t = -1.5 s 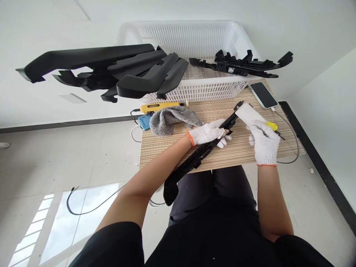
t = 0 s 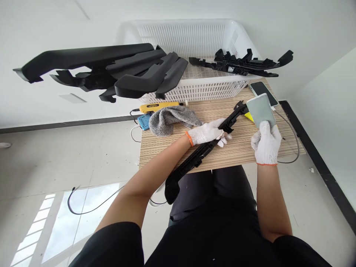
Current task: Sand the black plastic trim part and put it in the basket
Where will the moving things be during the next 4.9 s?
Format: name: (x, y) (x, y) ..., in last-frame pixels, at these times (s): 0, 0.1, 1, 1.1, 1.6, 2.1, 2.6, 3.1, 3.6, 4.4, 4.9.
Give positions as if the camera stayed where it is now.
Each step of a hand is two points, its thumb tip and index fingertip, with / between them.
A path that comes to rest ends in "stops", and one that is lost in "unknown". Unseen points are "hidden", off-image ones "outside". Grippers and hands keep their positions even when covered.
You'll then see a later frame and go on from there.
long black plastic trim part: (206, 149) (206, 149) (222, 131) (224, 129) (224, 129) (226, 130) (227, 129) (230, 133) (227, 128) stops
white and gray sanding sponge: (261, 112) (257, 119) (236, 126) (241, 123) (235, 123) (236, 121) (238, 121) (236, 122) (242, 121) (237, 122) (242, 124)
right hand: (260, 121)/(259, 128) (256, 125)/(254, 127) (242, 130)/(248, 123) (245, 128)/(252, 123) (237, 130)/(241, 123) (242, 129)/(240, 124) (242, 129)/(241, 125) (241, 129)/(240, 125) (245, 128)/(243, 123) stops

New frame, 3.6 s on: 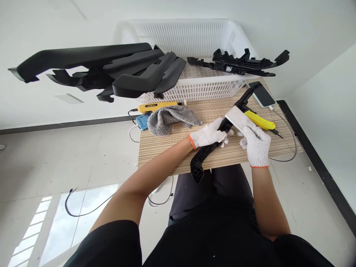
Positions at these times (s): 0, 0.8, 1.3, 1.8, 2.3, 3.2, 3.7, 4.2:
white and gray sanding sponge: (240, 120) (235, 121) (240, 123) (232, 122) (241, 122) (237, 121) (239, 123) (234, 125)

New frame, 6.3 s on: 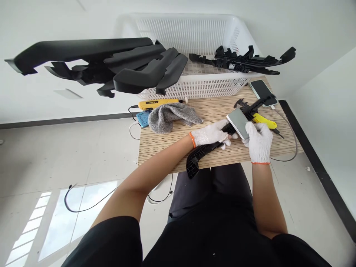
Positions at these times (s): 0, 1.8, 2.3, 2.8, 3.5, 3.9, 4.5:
long black plastic trim part: (229, 129) hidden (232, 129) (239, 129) (254, 120) (243, 122) (248, 123)
white and gray sanding sponge: (239, 124) hidden (259, 122) (251, 121) (253, 129) (258, 121) (239, 130)

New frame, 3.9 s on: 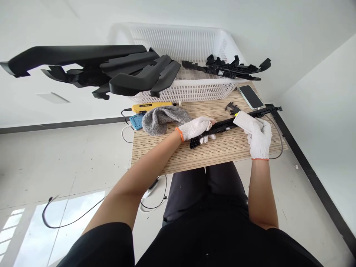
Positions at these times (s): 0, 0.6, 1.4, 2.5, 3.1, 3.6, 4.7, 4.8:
long black plastic trim part: (234, 122) (237, 124) (236, 123) (235, 124) (237, 123) (239, 128) (237, 139) (234, 138)
white and gray sanding sponge: (248, 122) (231, 131) (230, 122) (227, 118) (225, 119) (219, 127) (228, 128) (227, 126)
left hand: (212, 129)/(214, 131) (215, 126)/(216, 131) (215, 110)/(219, 129) (225, 120)/(214, 131) (210, 106)/(219, 130) (209, 106)/(220, 131) (212, 111)/(211, 137) (213, 111)/(211, 137)
right hand: (246, 124)/(249, 119) (243, 124)/(248, 114) (238, 125)/(246, 112) (233, 124)/(238, 112) (228, 115)/(220, 111) (220, 125)/(219, 122) (229, 125)/(222, 117) (230, 123)/(224, 116)

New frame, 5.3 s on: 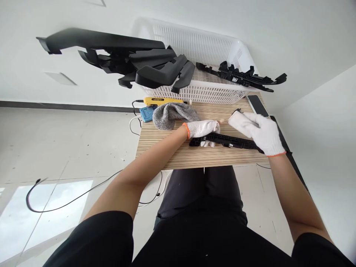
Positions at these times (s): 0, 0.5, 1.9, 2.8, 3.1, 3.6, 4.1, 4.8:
white and gray sanding sponge: (242, 124) (241, 124) (232, 136) (228, 140) (232, 133) (237, 125) (228, 138) (227, 138)
left hand: (223, 126)/(216, 139) (216, 134)/(215, 140) (224, 121)/(217, 139) (225, 121)/(218, 139) (220, 128)/(216, 137) (218, 132)/(214, 140) stops
right hand: (240, 128)/(237, 120) (239, 127)/(235, 120) (232, 141)/(228, 131) (234, 137)/(230, 133) (236, 135)/(233, 131) (237, 136)/(234, 133) (233, 137)/(230, 134) (234, 135)/(231, 134)

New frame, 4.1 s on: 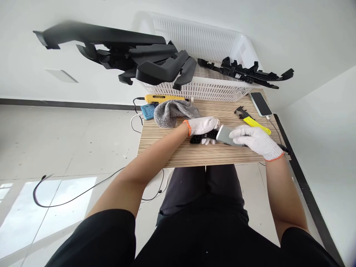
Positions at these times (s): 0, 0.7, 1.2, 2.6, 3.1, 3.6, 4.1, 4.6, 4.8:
long black plastic trim part: (238, 141) (239, 143) (238, 145) (247, 139) (241, 147) (226, 130) (200, 156) stops
white and gray sanding sponge: (230, 136) (229, 136) (234, 131) (257, 138) (248, 140) (285, 149) (253, 147) (251, 141) (245, 138)
left hand: (219, 128)/(216, 138) (219, 128)/(214, 136) (220, 130)/(214, 139) (229, 146)/(248, 144) (248, 140)/(239, 138) (238, 109)/(237, 116) (238, 133)/(234, 132) (230, 143)/(236, 132) (230, 145)/(237, 131)
right hand: (235, 135)/(232, 131) (236, 133)/(233, 132) (241, 130)/(236, 130) (241, 148)/(262, 130) (243, 150)/(252, 135) (280, 151)/(277, 142) (247, 149)/(248, 145) (254, 134)/(257, 128) (249, 134)/(256, 128)

